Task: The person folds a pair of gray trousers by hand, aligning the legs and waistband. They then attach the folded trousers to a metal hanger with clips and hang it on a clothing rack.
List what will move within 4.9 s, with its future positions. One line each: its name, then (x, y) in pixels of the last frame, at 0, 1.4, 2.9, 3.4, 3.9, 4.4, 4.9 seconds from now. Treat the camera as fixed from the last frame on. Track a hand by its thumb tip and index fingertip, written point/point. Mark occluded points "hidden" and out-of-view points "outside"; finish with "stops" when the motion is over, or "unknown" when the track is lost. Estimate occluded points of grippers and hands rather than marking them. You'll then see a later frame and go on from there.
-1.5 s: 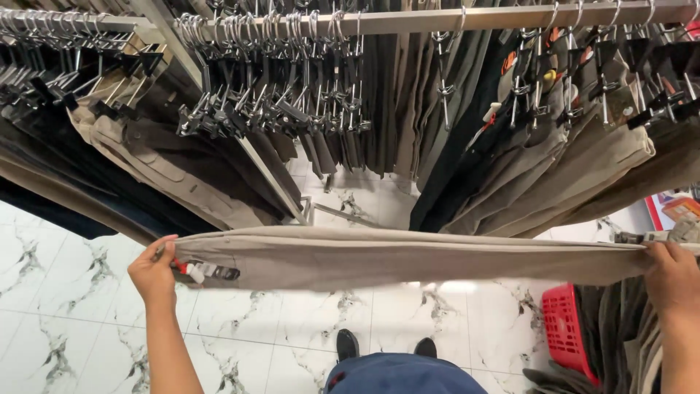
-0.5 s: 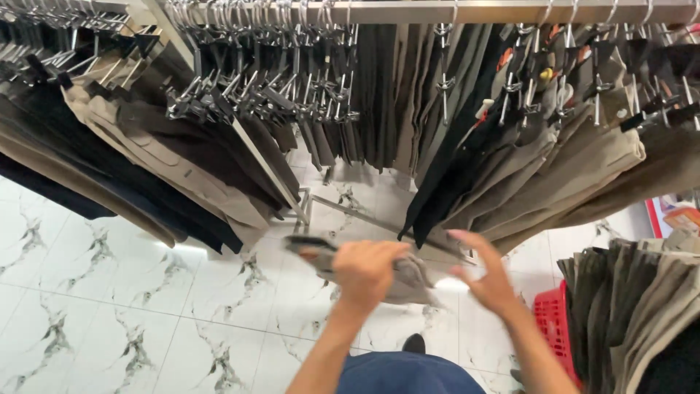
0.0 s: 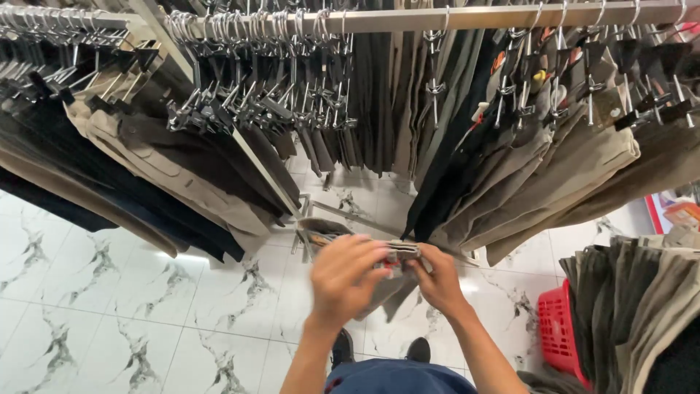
gray trousers: (388, 274) (391, 269) (403, 260) (414, 270) (421, 269) (408, 258) (414, 248)
left hand: (395, 269)/(390, 252) (365, 246)/(362, 236) (402, 261)/(398, 248) (370, 288)/(368, 270) (364, 280)/(368, 277) (324, 261)/(341, 251) (338, 246)/(344, 246)
right hand: (411, 259)/(404, 249) (440, 254)/(434, 249) (418, 257)/(404, 246) (444, 258)/(435, 241) (492, 253)/(490, 236) (553, 254)/(538, 237) (496, 254)/(488, 239)

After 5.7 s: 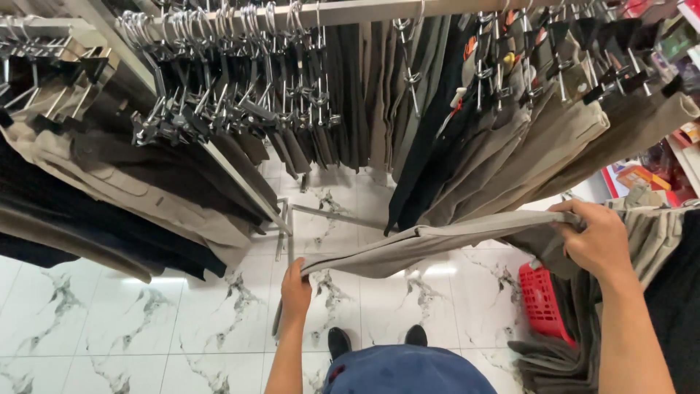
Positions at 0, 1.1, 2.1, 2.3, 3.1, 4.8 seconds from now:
gray trousers: (427, 243) (423, 242) (415, 261) (427, 225) (408, 235) (420, 253)
left hand: (301, 279)/(303, 259) (272, 271)/(280, 258) (275, 259)/(289, 246) (202, 255)/(210, 245) (184, 264)/(195, 252) (181, 307)/(180, 305)
right hand: (556, 225)/(553, 213) (573, 237)/(557, 217) (539, 242)/(527, 227) (603, 229)/(614, 220) (602, 243)/(601, 225) unknown

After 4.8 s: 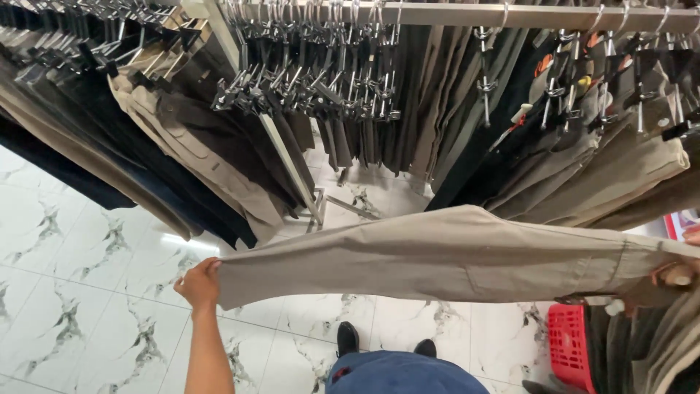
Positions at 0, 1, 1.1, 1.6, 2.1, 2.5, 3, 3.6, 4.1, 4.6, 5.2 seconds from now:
gray trousers: (448, 257) (490, 254) (490, 244) (498, 249) (483, 275) (475, 277) (463, 273) (437, 259) (409, 259) (399, 249) (407, 198)
left hand: (217, 261)/(217, 259) (460, 248)/(467, 238) (457, 239)/(466, 227) (461, 253)/(464, 236) (451, 262)/(450, 243) (440, 259)/(445, 253) (441, 261)/(442, 244) (409, 238)/(408, 235) (386, 239)/(383, 235) (378, 239)/(389, 228) (381, 198)/(386, 188)

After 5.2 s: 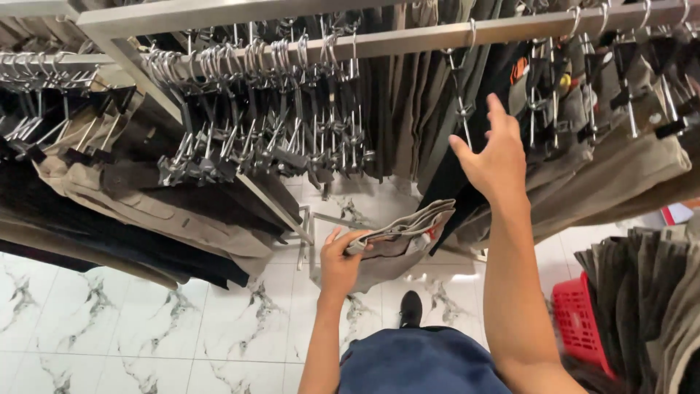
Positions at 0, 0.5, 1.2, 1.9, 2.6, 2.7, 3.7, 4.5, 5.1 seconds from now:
gray trousers: (396, 243) (417, 217) (416, 205) (429, 203) (430, 219) (424, 228) (396, 316) (419, 307) (455, 303)
metal hanger with black clips: (456, 77) (456, 77) (460, 73) (477, 127) (452, 194) (445, 199) (417, 285) (425, 271) (467, 291)
left hand: (368, 246)/(371, 236) (396, 221)/(389, 211) (395, 210)/(388, 201) (405, 198)/(401, 192) (421, 227)/(409, 200) (410, 232)/(398, 205) (370, 303)/(363, 292) (376, 286)/(373, 285) (421, 289)/(415, 296)
right hand: (455, 144)/(490, 101) (464, 114)/(485, 75) (467, 91)/(472, 83) (485, 142)/(485, 130) (464, 200)/(466, 187) (457, 205)/(460, 187) (442, 292)/(449, 274) (470, 271)/(488, 270) (521, 259)/(528, 260)

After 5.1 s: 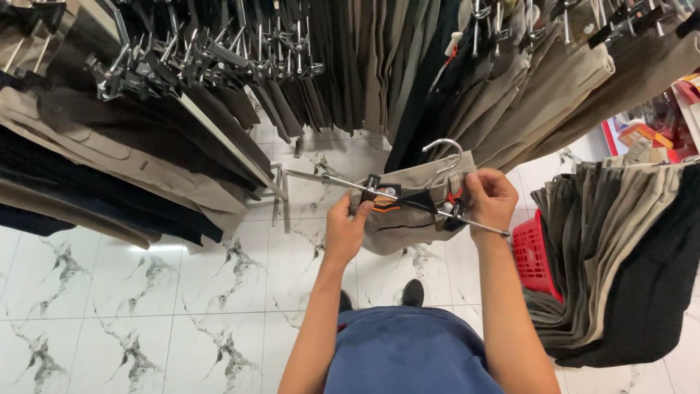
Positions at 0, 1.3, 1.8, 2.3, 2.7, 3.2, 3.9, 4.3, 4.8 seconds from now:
gray trousers: (407, 213) (397, 214) (405, 215) (393, 225) (394, 228) (405, 229) (405, 219) (401, 219) (408, 209)
metal hanger with black clips: (418, 201) (410, 183) (424, 190) (427, 185) (411, 186) (413, 185) (421, 174) (418, 179) (400, 167)
left hand: (374, 198)/(370, 208) (390, 201)/(384, 189) (394, 198)/(381, 199) (387, 201)/(375, 205) (384, 202)/(379, 203) (394, 193)/(385, 189) (390, 196)/(388, 188) (381, 195)/(376, 188) (370, 186)/(364, 175)
right hand: (468, 172)/(475, 172) (401, 190)/(414, 161) (425, 196)/(436, 174) (410, 190)/(414, 175) (401, 195)/(399, 179) (403, 194)/(402, 182) (455, 184)/(461, 173) (447, 182)/(454, 187) (454, 168)/(464, 173)

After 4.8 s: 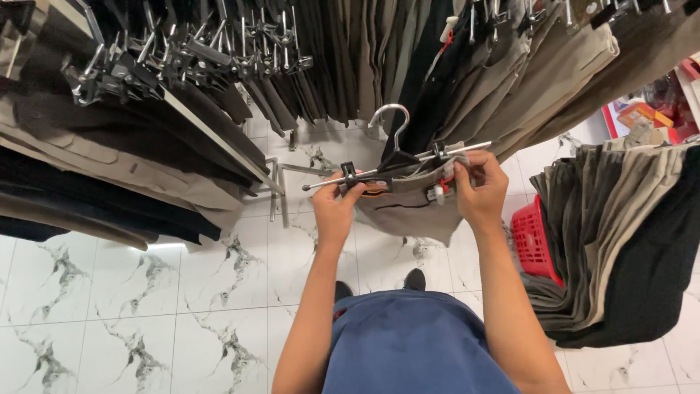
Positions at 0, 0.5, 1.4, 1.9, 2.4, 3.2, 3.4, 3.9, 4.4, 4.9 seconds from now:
gray trousers: (407, 206) (414, 205) (440, 224) (436, 229) (425, 234) (426, 238) (427, 237) (428, 230) (427, 231) (425, 214)
metal hanger with black clips: (398, 163) (403, 158) (410, 181) (388, 172) (394, 173) (393, 172) (392, 172) (394, 170) (395, 168) (410, 163)
left hand: (368, 184)/(360, 173) (372, 181)/(368, 170) (439, 215)/(425, 173) (434, 180)/(431, 146) (441, 182)/(435, 153) (430, 178)/(436, 158) (434, 176)/(431, 157) (429, 171)/(436, 161) (436, 170)/(439, 157) (382, 191)/(368, 144)
right hand: (454, 162)/(464, 166) (462, 169)/(468, 158) (450, 190)/(445, 171) (433, 193)/(441, 169) (439, 184)/(449, 176) (442, 183)/(449, 172) (442, 183)/(449, 174) (439, 182)/(447, 175) (441, 176)/(450, 172) (459, 171)/(471, 171)

